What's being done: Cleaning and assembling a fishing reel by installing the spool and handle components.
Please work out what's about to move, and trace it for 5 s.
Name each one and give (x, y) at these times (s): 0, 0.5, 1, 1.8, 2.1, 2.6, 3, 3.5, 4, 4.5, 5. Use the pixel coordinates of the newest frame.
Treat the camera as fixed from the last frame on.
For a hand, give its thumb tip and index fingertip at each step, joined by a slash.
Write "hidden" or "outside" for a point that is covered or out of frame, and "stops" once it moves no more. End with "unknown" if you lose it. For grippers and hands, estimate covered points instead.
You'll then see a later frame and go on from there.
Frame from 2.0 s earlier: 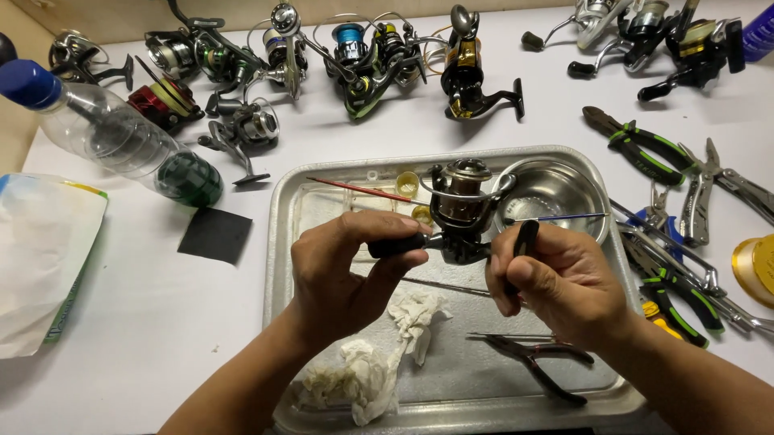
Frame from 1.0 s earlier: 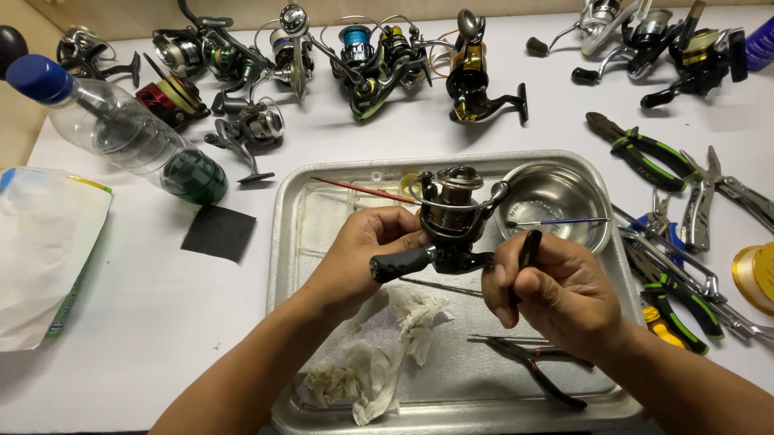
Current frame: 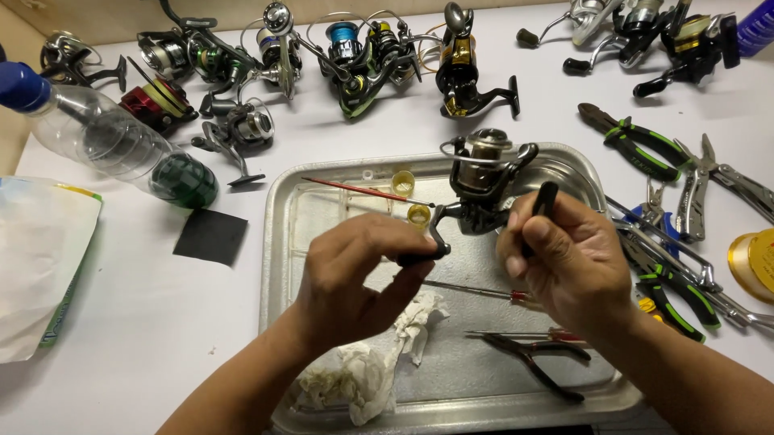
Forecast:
black and bronze spinning reel: (481, 190) (506, 174) (474, 206) (458, 211) (446, 227) (497, 175) (471, 198) (453, 212) (486, 190) (454, 217) (502, 171)
left hand: (429, 261)/(427, 249) (421, 233)/(407, 226) (389, 197)/(373, 186) (415, 246)/(396, 228) (395, 216)/(379, 203) (425, 267)/(411, 262) (443, 263)/(418, 272) (410, 232)/(391, 218) (392, 203)/(383, 199) (426, 247)/(418, 239) (423, 257)/(409, 245)
right hand: (534, 226)/(516, 230) (588, 202)/(563, 209) (547, 242)/(525, 246) (492, 265)/(490, 277) (485, 295)/(478, 305) (536, 228)/(526, 231) (515, 227)/(501, 232) (506, 258)/(498, 272) (552, 239)/(537, 245) (507, 259)/(496, 270) (551, 229)/(534, 230)

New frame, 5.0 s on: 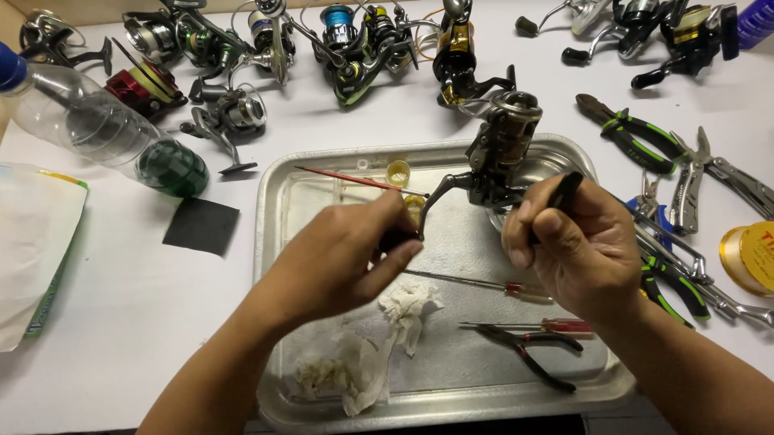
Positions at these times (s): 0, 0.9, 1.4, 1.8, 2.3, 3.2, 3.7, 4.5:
black and bronze spinning reel: (499, 160) (497, 170) (465, 199) (485, 167) (466, 191) (463, 203) (479, 185) (455, 222)
left hand: (418, 247)/(404, 235) (404, 249)/(390, 249) (406, 241)/(397, 231) (433, 286)/(406, 275) (456, 285)/(436, 266) (377, 201)/(368, 189) (445, 311)/(428, 288) (393, 214)/(373, 208)
right hand: (548, 218)/(530, 220) (560, 242)/(538, 247) (530, 264)/(512, 268) (543, 244)/(522, 248) (530, 251)/(513, 254) (535, 267)/(519, 271) (526, 255)/(514, 260) (552, 247)/(534, 265)

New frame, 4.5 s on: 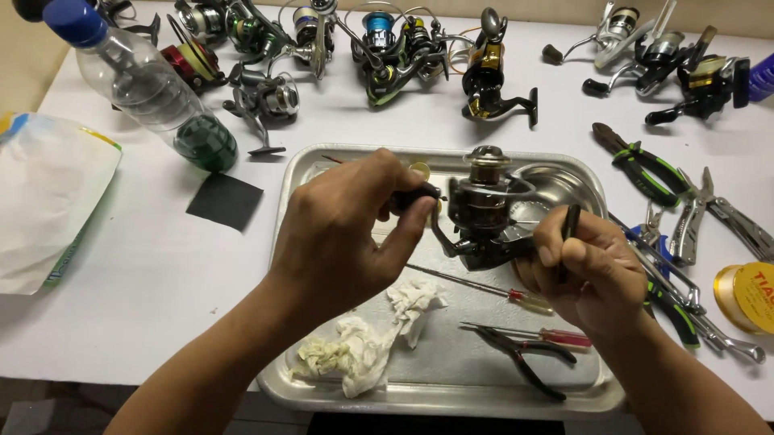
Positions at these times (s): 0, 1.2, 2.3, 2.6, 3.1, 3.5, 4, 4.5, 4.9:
black and bronze spinning reel: (483, 215) (482, 211) (479, 211) (486, 210) (488, 213) (516, 167) (512, 186) (501, 197) (482, 207)
left hand: (427, 201)/(411, 192) (449, 227)/(457, 218) (442, 206)/(451, 202) (448, 232)/(453, 153) (438, 183)/(433, 177) (449, 270)/(445, 252) (399, 200)/(396, 190) (402, 182)/(397, 174) (422, 205)/(410, 197)
right hand: (568, 248)/(548, 265) (556, 286)/(531, 286) (578, 281)/(556, 295) (550, 255)/(530, 268) (539, 261)/(514, 275) (556, 235)/(534, 245) (556, 267)/(535, 271) (559, 266)/(537, 271) (543, 248)/(530, 268)

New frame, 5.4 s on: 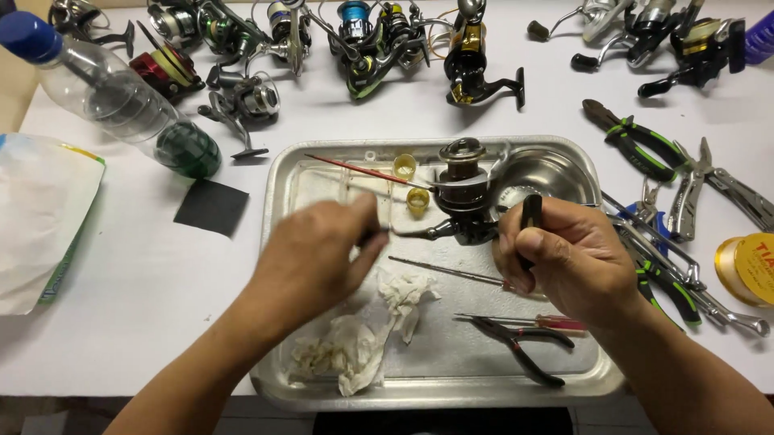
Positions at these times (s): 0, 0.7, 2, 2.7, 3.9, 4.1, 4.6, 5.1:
black and bronze spinning reel: (463, 198) (456, 219) (453, 204) (432, 214) (439, 204) (442, 202) (434, 218) (438, 213)
crumpled white tissue: (405, 295) (405, 295) (403, 264) (416, 236) (423, 255) (385, 218) (428, 230) (391, 217)
left hand: (384, 241)/(367, 236) (204, 152)/(247, 158) (404, 274)/(390, 265) (413, 252)/(364, 225) (394, 256)/(404, 233) (370, 222)/(366, 207) (424, 224)/(403, 215) (385, 231)/(391, 210)
right hand: (527, 238)/(506, 252) (522, 240)/(511, 260) (539, 219)/(527, 242) (493, 258)/(482, 277) (522, 229)/(507, 244) (523, 232)/(510, 249) (508, 255)/(498, 277) (511, 247)/(500, 267)

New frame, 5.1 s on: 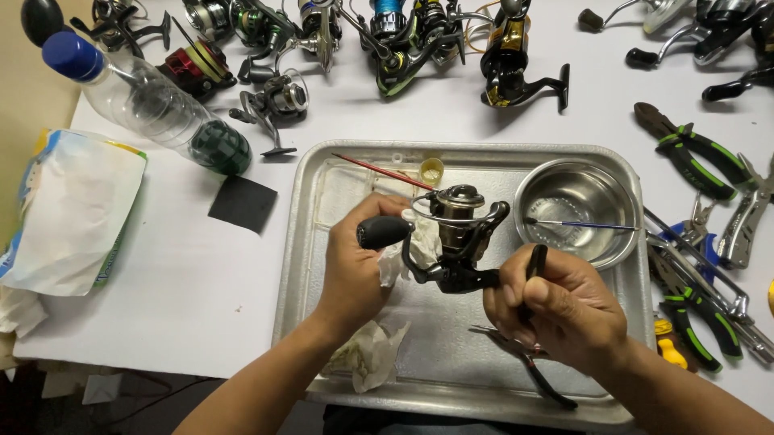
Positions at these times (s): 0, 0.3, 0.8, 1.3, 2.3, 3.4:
black and bronze spinning reel: (457, 244) (461, 230) (471, 212) (478, 213) (440, 276) (416, 278)
crumpled white tissue: (409, 248) (403, 258) (432, 247) (484, 234) (435, 260) (421, 216)
left hand: (405, 247)/(411, 227) (431, 260)/(425, 272) (463, 276)/(444, 283) (489, 272)/(498, 248) (429, 255)/(440, 262) (362, 215)/(394, 209)
right hand: (530, 291)/(518, 304) (553, 277)/(532, 291) (545, 284)/(526, 291) (532, 284)/(512, 293) (446, 307)/(442, 226) (449, 232)/(450, 211)

